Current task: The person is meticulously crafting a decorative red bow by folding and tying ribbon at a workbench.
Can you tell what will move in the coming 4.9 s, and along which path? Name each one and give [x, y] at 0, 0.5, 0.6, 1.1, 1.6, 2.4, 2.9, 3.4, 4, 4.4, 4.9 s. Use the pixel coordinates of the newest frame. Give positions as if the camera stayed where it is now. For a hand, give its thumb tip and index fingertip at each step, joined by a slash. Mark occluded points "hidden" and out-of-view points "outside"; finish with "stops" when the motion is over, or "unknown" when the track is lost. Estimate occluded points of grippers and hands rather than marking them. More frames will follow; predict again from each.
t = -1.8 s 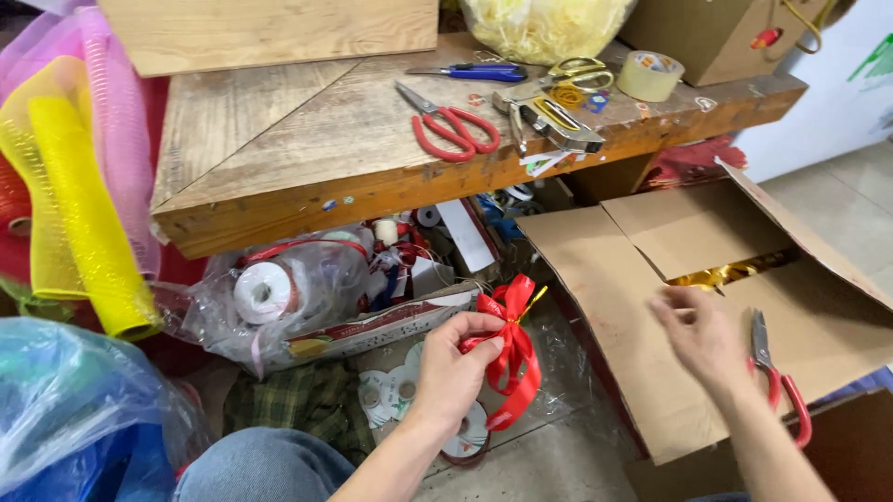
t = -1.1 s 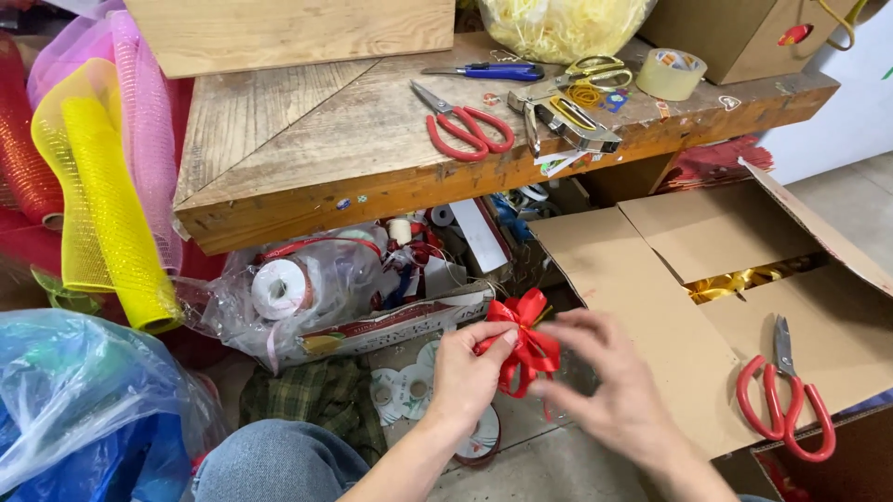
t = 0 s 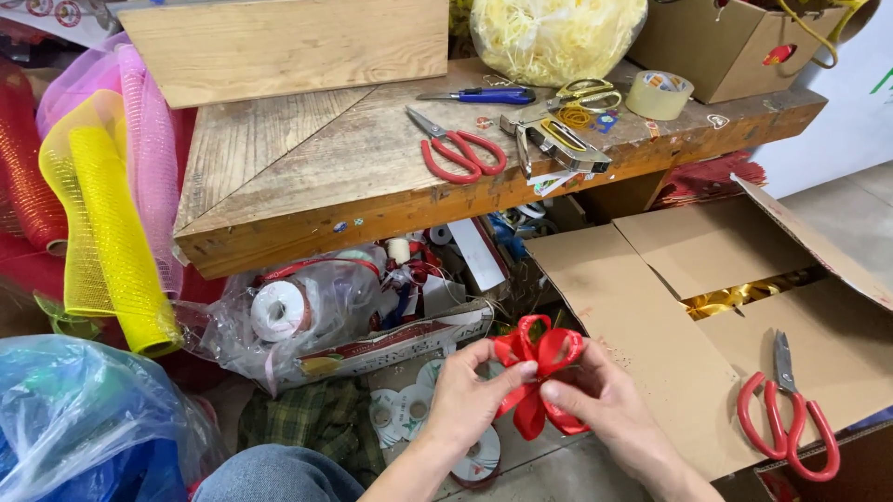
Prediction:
red ribbon bow: [540, 371] [556, 384] [555, 382] [550, 385] [555, 406] [537, 382] [535, 376] [540, 388] [545, 380] [539, 388] [543, 397]
left hand: [536, 366]/[522, 365] [522, 353]/[530, 337] [529, 357]/[530, 353] [549, 392]/[538, 371] [542, 391]/[545, 387] [525, 366]/[518, 358] [520, 373]/[511, 364] [529, 377]/[524, 372] [540, 386]/[538, 364] [537, 396]/[534, 374] [538, 382]/[532, 368]
right hand: [546, 386]/[543, 354] [569, 368]/[556, 368] [571, 365]/[554, 366] [567, 369]/[554, 357] [564, 373]/[560, 349] [592, 358]/[595, 320] [566, 366]/[555, 345] [551, 377]/[540, 358] [561, 364]/[567, 368] [546, 379]/[548, 362] [546, 387]/[536, 367]

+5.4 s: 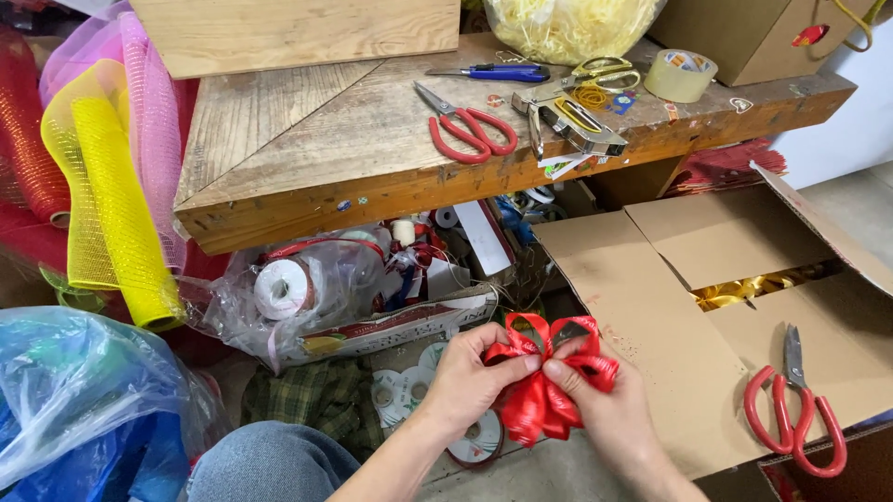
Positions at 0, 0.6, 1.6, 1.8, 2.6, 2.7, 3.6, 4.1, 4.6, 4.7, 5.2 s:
red ribbon bow: [546, 372] [548, 377] [543, 372] [545, 367] [539, 382] [540, 376] [537, 359] [543, 364] [572, 353] [589, 350] [442, 354]
left hand: [538, 361]/[527, 358] [526, 381]/[528, 350] [515, 354]/[515, 346] [493, 344]/[500, 307] [532, 370]/[525, 357] [529, 363]/[520, 350] [528, 354]/[516, 347] [515, 332]/[506, 324] [530, 350]/[524, 321] [531, 377]/[532, 340] [453, 327]/[462, 303]
right hand: [548, 365]/[556, 365] [560, 361]/[558, 354] [549, 364]/[543, 353] [556, 361]/[550, 345] [553, 371]/[552, 367] [555, 365]/[548, 353] [556, 363]/[561, 313] [573, 354]/[576, 303] [597, 331]/[595, 310] [614, 324]/[612, 300] [784, 372]/[786, 377]

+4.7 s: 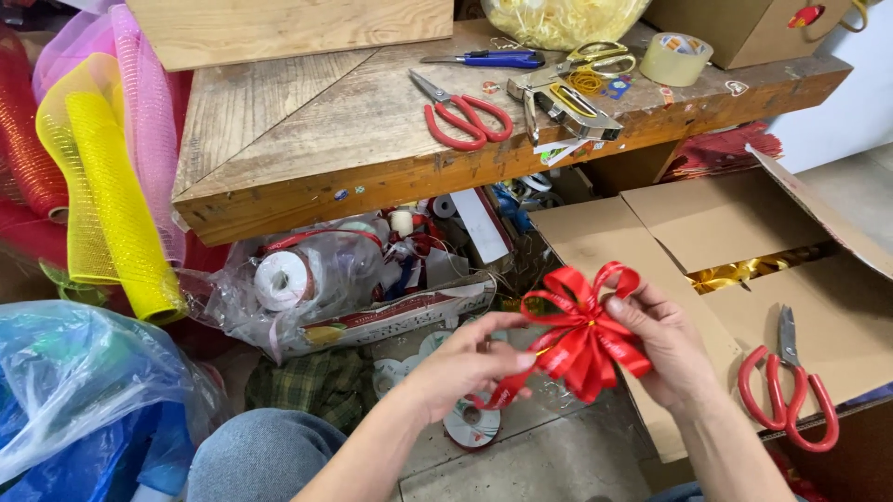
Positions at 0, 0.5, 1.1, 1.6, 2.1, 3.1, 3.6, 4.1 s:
red ribbon bow: [586, 332] [442, 339] [427, 308] [418, 282] [462, 295] [409, 256] [440, 274] [442, 272]
large red-handled scissors: [788, 376] [788, 376] [805, 362] [500, 379] [504, 388] [501, 384] [507, 374] [510, 374]
left hand: [529, 358]/[530, 323] [452, 311]/[461, 288] [433, 308]/[440, 259] [431, 315]/[435, 245] [463, 332]/[469, 262] [452, 303]/[430, 234] [480, 325]/[456, 252] [476, 320]/[448, 248]
right hand: [610, 306]/[609, 283] [778, 350]/[780, 356] [794, 341]/[802, 351] [549, 400]/[516, 365] [532, 400]/[501, 369] [549, 382]/[485, 381] [544, 365]/[483, 394] [541, 369]/[498, 385]

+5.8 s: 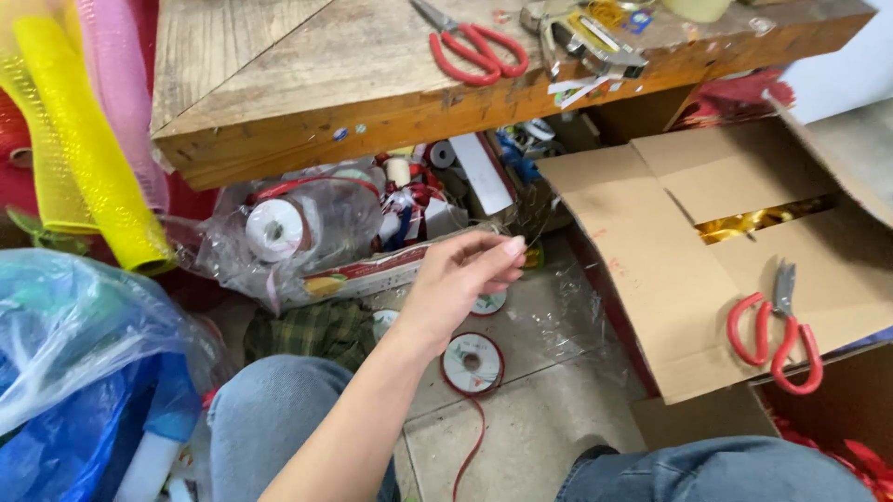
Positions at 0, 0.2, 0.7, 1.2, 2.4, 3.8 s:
red printed ribbon strand: [479, 430] [479, 430] [470, 422] [521, 227] [579, 266] [537, 258]
left hand: [519, 243]/[524, 247] [512, 244]/[521, 241] [437, 220]/[446, 216] [470, 220]/[479, 228] [533, 302]/[540, 290] [524, 274]/[524, 280]
right hand: [804, 430]/[777, 396] [580, 388]/[577, 360] [471, 430]/[477, 414] [580, 219]/[567, 204] [611, 247]/[599, 247] [757, 262]/[753, 258]

